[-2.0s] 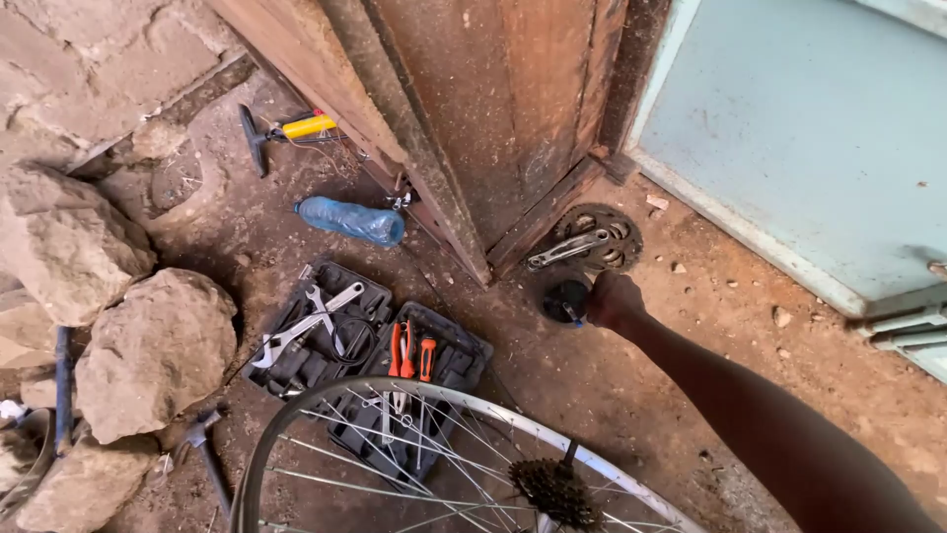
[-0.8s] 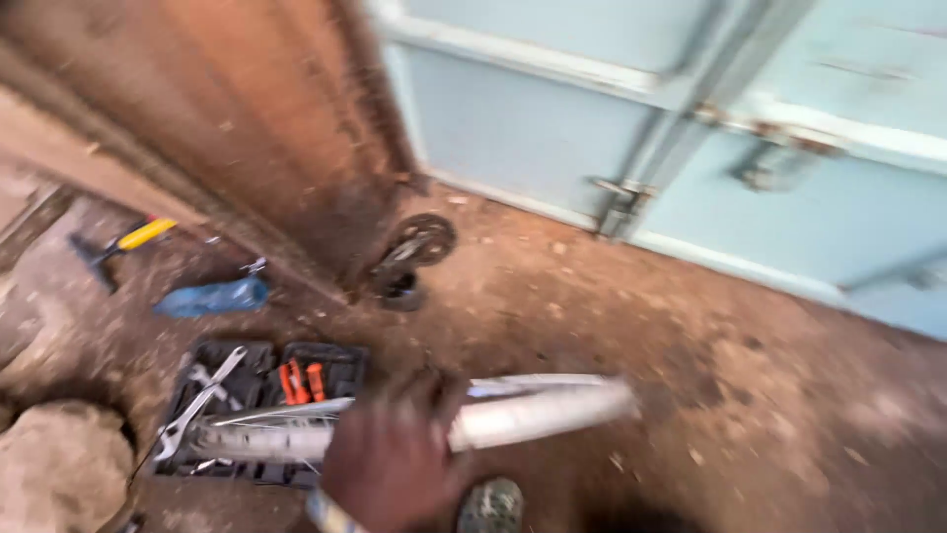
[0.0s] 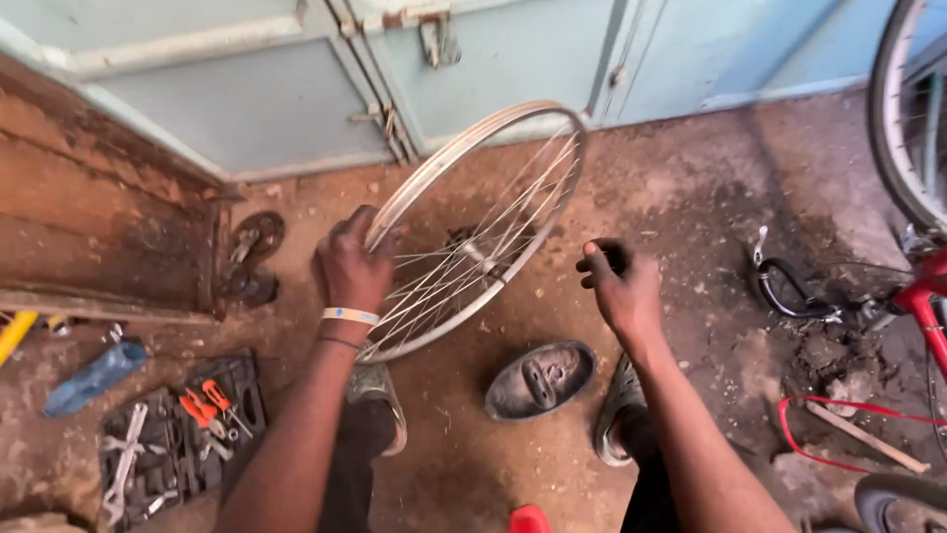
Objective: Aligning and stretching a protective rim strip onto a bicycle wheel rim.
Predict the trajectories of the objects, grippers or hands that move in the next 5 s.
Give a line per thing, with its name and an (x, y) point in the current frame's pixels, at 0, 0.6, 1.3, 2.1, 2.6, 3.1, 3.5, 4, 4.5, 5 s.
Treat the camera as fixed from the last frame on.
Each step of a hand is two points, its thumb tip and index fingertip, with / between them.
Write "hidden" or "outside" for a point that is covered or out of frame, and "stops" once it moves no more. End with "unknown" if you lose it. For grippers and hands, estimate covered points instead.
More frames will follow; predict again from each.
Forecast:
silver spoked bicycle wheel: (466, 237) (519, 221) (587, 227) (565, 254) (561, 308) (539, 295) (524, 295) (531, 300) (527, 303) (523, 309)
round metal spoke wrench: hidden (587, 370) hidden hidden (599, 304) (574, 287) (567, 281) (560, 265) (579, 262) (562, 273)
left hand: (389, 230)/(376, 218) (479, 204)/(454, 210) (515, 253)/(513, 273) (531, 270)/(516, 289) (593, 312)/(550, 330) (542, 286)/(545, 277) (502, 273)/(520, 273) (530, 283)/(537, 271) (536, 298)/(528, 280) (549, 293)/(546, 266)
right hand: (589, 248)/(588, 247) (604, 329)/(605, 328) (640, 448)/(659, 428) (642, 434)/(652, 420) (612, 311)/(597, 304) (599, 287)/(574, 272) (590, 286)/(567, 271) (579, 285)/(572, 265) (603, 270)/(583, 264) (589, 274)/(570, 268)

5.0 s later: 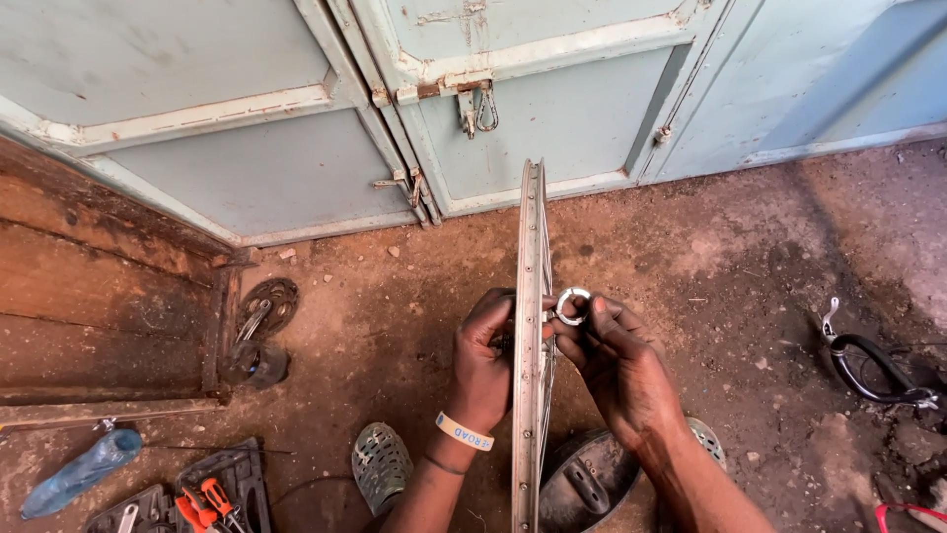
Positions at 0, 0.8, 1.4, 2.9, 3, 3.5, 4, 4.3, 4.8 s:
silver spoked bicycle wheel: (531, 348) (535, 347) (541, 349) (525, 348) (521, 349) (511, 340) (534, 346) (526, 342) (528, 340)
round metal spoke wrench: (574, 306) (568, 309) (567, 310) (556, 305) (553, 307) (542, 302) (543, 315) (544, 322) (538, 323)
left hand: (558, 331)/(554, 305) (562, 332)/(551, 311) (563, 336)/(556, 307) (544, 319)/(547, 305) (531, 320)/(536, 303) (518, 320)/(524, 294) (534, 318)/(537, 281) (516, 309)/(532, 287) (517, 315)/(540, 292)
right hand: (602, 308)/(583, 300) (596, 312)/(579, 305) (594, 315)/(582, 300) (563, 327)/(551, 313) (564, 326)/(550, 312) (559, 317)/(547, 309) (558, 312)/(547, 301) (546, 324)/(533, 314) (535, 330)/(522, 315)

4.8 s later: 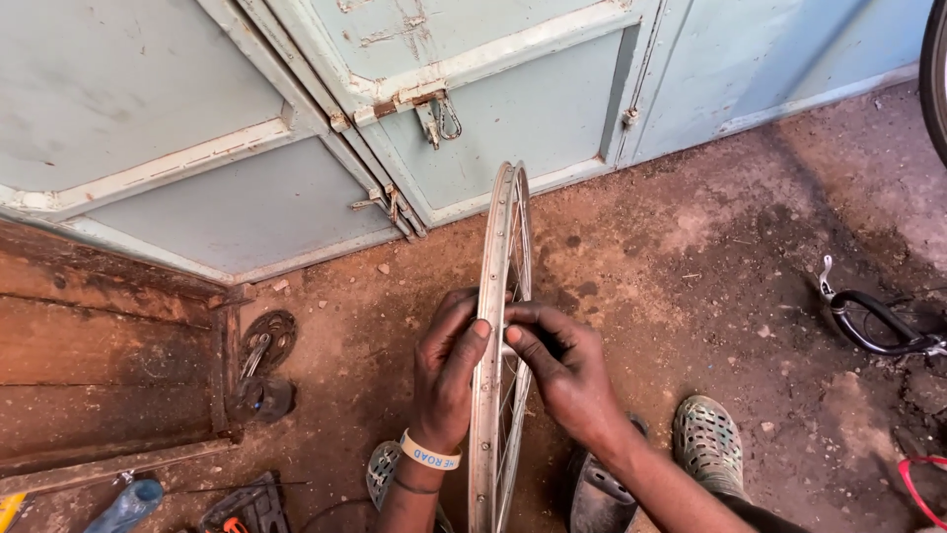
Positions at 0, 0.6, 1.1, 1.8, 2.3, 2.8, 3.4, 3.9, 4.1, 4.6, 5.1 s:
round metal spoke wrench: (513, 331) (506, 332) (517, 338) (509, 337) (501, 343) (507, 339) (502, 340) (511, 353) (500, 338) (514, 349) (501, 340)
left hand: (486, 328)/(507, 301) (482, 327)/(492, 324) (497, 337)/(499, 335) (488, 349)/(499, 338) (480, 337)/(491, 330) (484, 340)/(488, 317) (483, 337)/(480, 324) (492, 340)/(487, 321) (475, 338)/(476, 313) (490, 344)/(488, 319) (478, 337)/(478, 312)
right hand: (510, 339)/(497, 325) (501, 358)/(503, 358) (507, 342)/(522, 333) (507, 351)/(509, 338) (493, 357)/(502, 320) (490, 349)/(502, 333) (490, 350)/(516, 339) (504, 376)/(495, 329) (498, 358)/(497, 342) (501, 358)/(512, 320) (496, 361)/(495, 338)

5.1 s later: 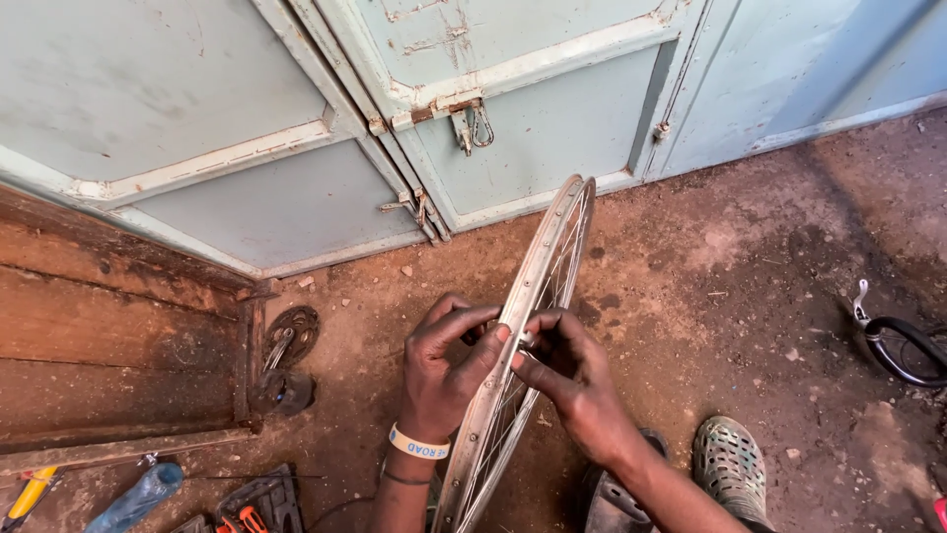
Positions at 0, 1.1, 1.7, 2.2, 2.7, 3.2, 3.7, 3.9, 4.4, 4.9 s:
silver spoked bicycle wheel: (518, 355) (522, 356) (529, 357) (520, 356) (531, 358) (529, 356) (539, 354) (540, 355) (519, 361) (508, 352)
round metal spoke wrench: (525, 342) (520, 354) (534, 357) (522, 353) (540, 360) (540, 361) (563, 348) (557, 349) (542, 353) (528, 356)
left hand: (505, 337)/(505, 313) (505, 341)/(508, 316) (517, 347)/(522, 324) (504, 341)/(508, 316) (520, 347)/(522, 329) (518, 344)/(520, 324) (544, 344)/(533, 326) (546, 347)/(537, 324) (522, 332)/(520, 315) (503, 331)/(507, 312)
right hand: (520, 362)/(519, 340) (517, 365)/(534, 364) (525, 386)/(522, 322) (517, 370)/(524, 366) (527, 377)/(522, 319) (523, 379)/(533, 354) (542, 356)/(559, 323) (541, 347)/(525, 325) (541, 362)/(528, 322) (524, 356)/(537, 356)

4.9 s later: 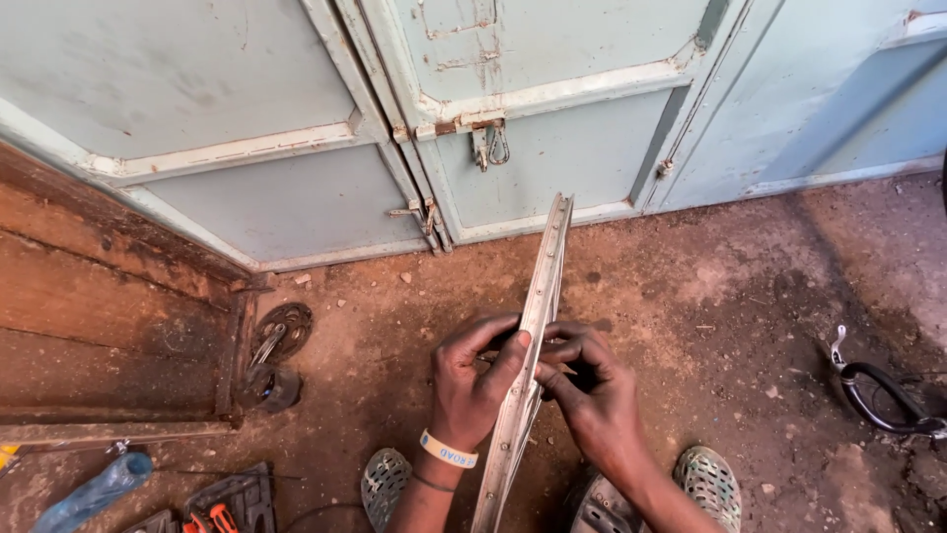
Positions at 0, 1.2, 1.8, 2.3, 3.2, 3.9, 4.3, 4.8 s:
round metal spoke wrench: (540, 370) (553, 374) (531, 356) (553, 370) (548, 358) (544, 368) (562, 371) (540, 376)
left hand: (524, 343)/(527, 325) (535, 353)/(530, 339) (513, 345)/(509, 330) (532, 363)/(528, 344) (526, 349)/(520, 339) (528, 356)/(522, 348) (546, 363)/(535, 355) (524, 352)/(516, 339)
right hand: (537, 369)/(550, 370) (542, 397)/(554, 332) (536, 369)/(538, 320) (531, 376)/(517, 354) (534, 383)/(534, 350) (535, 376)/(534, 350) (540, 370)/(525, 349) (532, 387)/(549, 345)

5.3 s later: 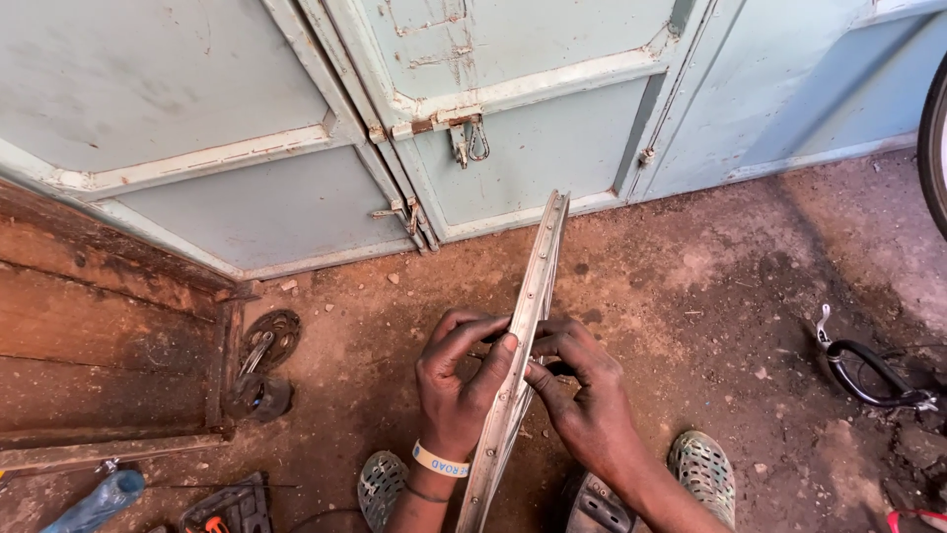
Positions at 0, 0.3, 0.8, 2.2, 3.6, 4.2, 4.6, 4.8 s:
left hand: (513, 343)/(511, 323) (514, 342)/(513, 322) (523, 358)/(520, 332) (532, 370)/(530, 318) (499, 350)/(514, 323) (530, 363)/(536, 334) (518, 356)/(526, 333) (504, 352)/(509, 330)
right hand: (526, 371)/(528, 368) (538, 366)/(538, 354) (542, 364)/(527, 352) (542, 344)/(526, 333) (513, 376)/(511, 368) (518, 363)/(511, 344) (512, 392)/(502, 347) (518, 367)/(509, 369)

